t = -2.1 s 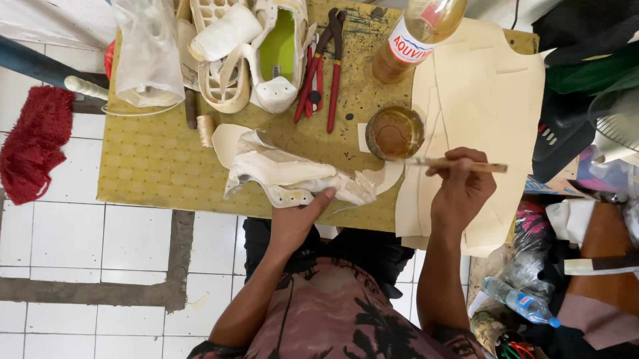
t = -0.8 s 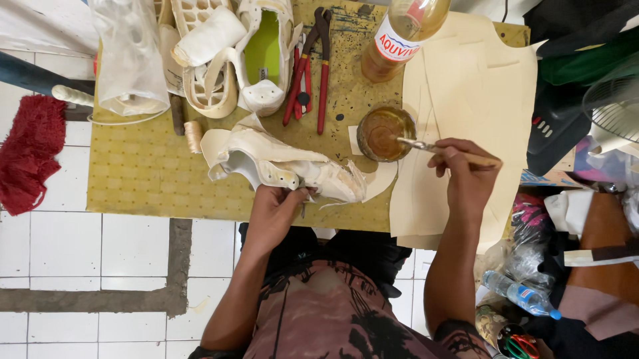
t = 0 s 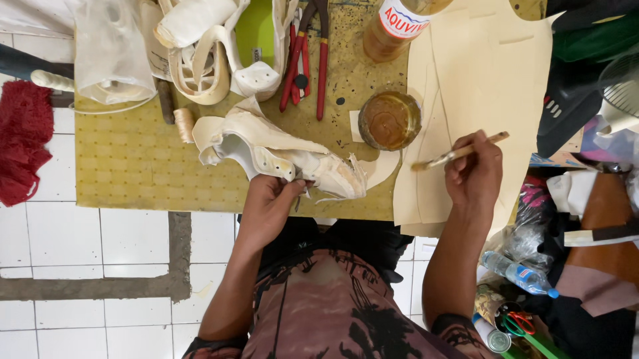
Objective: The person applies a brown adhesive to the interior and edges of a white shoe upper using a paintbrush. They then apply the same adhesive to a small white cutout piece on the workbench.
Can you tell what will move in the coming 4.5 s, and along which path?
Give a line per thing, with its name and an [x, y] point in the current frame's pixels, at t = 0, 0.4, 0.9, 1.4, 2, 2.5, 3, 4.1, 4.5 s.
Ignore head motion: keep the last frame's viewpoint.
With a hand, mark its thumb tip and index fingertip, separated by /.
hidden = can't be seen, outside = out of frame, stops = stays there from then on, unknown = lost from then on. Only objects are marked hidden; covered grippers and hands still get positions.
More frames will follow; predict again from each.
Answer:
wooden-handled paintbrush: [460, 152] [458, 140] [472, 144] [452, 149] [441, 145] [394, 178] [389, 176] [398, 151] [387, 187]
left hand: [295, 187]/[301, 197] [301, 189]/[308, 196] [300, 184]/[313, 192] [300, 189]/[311, 170] [301, 192]/[309, 171] [304, 190]/[315, 173] [302, 191]/[311, 173] [304, 190]/[314, 170] [299, 197]/[307, 191]
right hand: [481, 131]/[457, 144] [478, 130]/[456, 133] [495, 146]/[483, 140] [454, 139]/[445, 147] [450, 143]/[440, 136] [378, 179]/[380, 173] [371, 176]/[373, 169] [373, 155]/[377, 150] [364, 177]/[373, 177]

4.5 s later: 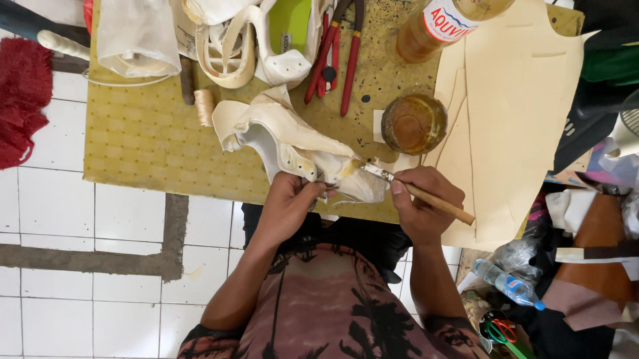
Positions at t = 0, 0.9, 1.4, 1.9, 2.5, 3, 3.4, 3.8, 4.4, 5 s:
white shoe upper: [303, 149] [303, 150] [304, 150] [304, 149] [303, 146] [303, 146] [303, 145] [307, 153] [291, 161] [292, 160]
wooden-handled paintbrush: [412, 190] [399, 197] [411, 196] [429, 194] [424, 171] [414, 167] [406, 163] [429, 154] [381, 166] [385, 167]
left hand: [316, 191]/[324, 186] [323, 187]/[329, 187] [325, 184]/[335, 176] [325, 186]/[336, 179] [316, 188]/[324, 186] [323, 182]/[334, 174] [325, 182]/[337, 171] [316, 185]/[326, 188] [304, 184]/[294, 205] [304, 184]/[296, 201]
right hand: [390, 179]/[399, 180] [377, 185]/[379, 187] [391, 177]/[393, 182] [405, 182]/[406, 189] [405, 169]/[402, 167] [388, 169]/[389, 164] [382, 168]/[382, 163] [408, 161]/[405, 154] [363, 176]/[370, 165] [368, 174]/[378, 167]

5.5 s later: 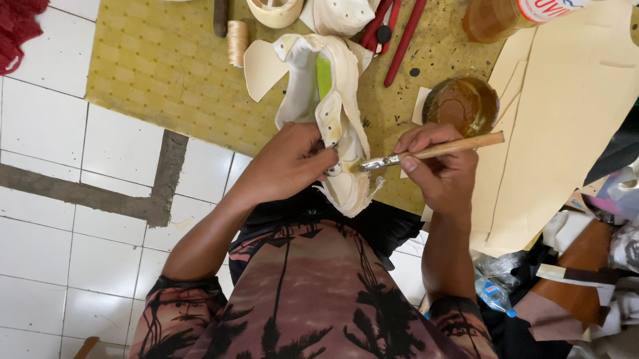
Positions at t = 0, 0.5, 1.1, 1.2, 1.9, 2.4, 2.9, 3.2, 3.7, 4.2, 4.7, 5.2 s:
wooden-handled paintbrush: [425, 153] [427, 152] [444, 154] [439, 159] [433, 158] [430, 165] [432, 161] [431, 172] [437, 169] [435, 185] [441, 173] [438, 176]
left hand: [341, 152]/[330, 167] [344, 149]/[330, 166] [334, 154]/[332, 166] [334, 154]/[335, 165] [320, 152]/[330, 156] [323, 154]/[337, 155] [322, 154]/[333, 157] [321, 154]/[333, 157] [326, 154]/[339, 154] [328, 155]/[341, 157] [331, 154]/[345, 153] [331, 156]/[345, 153]
right hand: [401, 157]/[416, 150] [400, 155]/[416, 149] [415, 156]/[430, 152] [414, 160]/[427, 156] [414, 159]/[428, 154] [407, 169]/[421, 162] [410, 162]/[425, 158] [406, 176]/[421, 170] [414, 171]/[429, 167] [407, 190]/[421, 183] [413, 170]/[429, 168] [412, 169]/[430, 171]

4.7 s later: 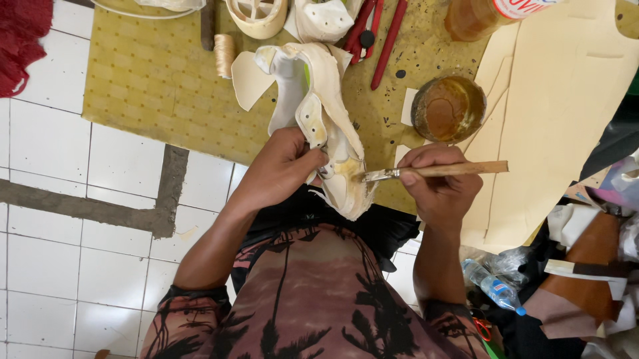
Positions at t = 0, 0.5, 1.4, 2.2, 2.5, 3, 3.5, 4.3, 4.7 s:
wooden-handled paintbrush: [430, 172] [426, 174] [453, 171] [435, 175] [433, 169] [433, 165] [418, 166] [432, 164] [452, 180]
right hand: [402, 170]/[418, 167] [400, 169]/[419, 170] [428, 163]/[446, 167] [407, 168]/[424, 170] [406, 163]/[423, 163] [404, 164]/[422, 161] [386, 166]/[403, 162] [403, 164]/[421, 161] [420, 183]/[437, 181]

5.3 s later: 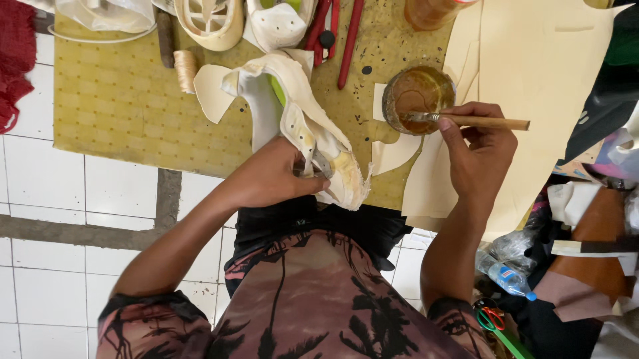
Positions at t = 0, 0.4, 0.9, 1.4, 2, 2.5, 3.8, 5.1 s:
wooden-handled paintbrush: [465, 121] [469, 117] [502, 120] [528, 147] [451, 182] [447, 209] [446, 182] [441, 190]
left hand: [324, 183]/[319, 175] [338, 190]/[341, 157] [347, 177]/[345, 168] [350, 180]/[349, 172] [348, 186]/[351, 165] stops
right hand: [442, 116]/[456, 113] [448, 109]/[462, 108] [493, 114]/[494, 118] [548, 139]/[528, 132] [428, 183]/[445, 176] [419, 215]/[436, 205] [419, 180]/[438, 175] [412, 191]/[431, 185]

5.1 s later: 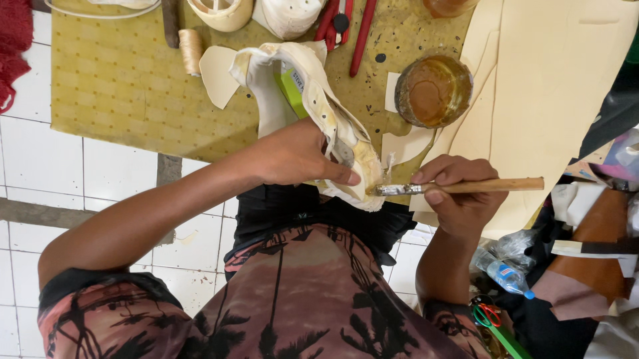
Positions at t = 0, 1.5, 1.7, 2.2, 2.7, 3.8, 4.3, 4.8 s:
wooden-handled paintbrush: [455, 187] [500, 120] [534, 129] [542, 133] [520, 137] [457, 172] [466, 170] [470, 164]
left hand: [358, 182]/[361, 160] [373, 160]/[321, 146] [380, 157]/[356, 150] [383, 116]/[374, 118] [380, 138]/[387, 131] [371, 154]/[363, 145] [373, 161]/[361, 153] [381, 163]/[367, 149]
right hand: [424, 188]/[444, 182] [473, 106]/[479, 106] [510, 112]/[520, 115] [550, 127]/[549, 126] [530, 139]/[524, 131] [431, 165]/[447, 165] [445, 162]/[460, 162] [448, 156]/[462, 156]

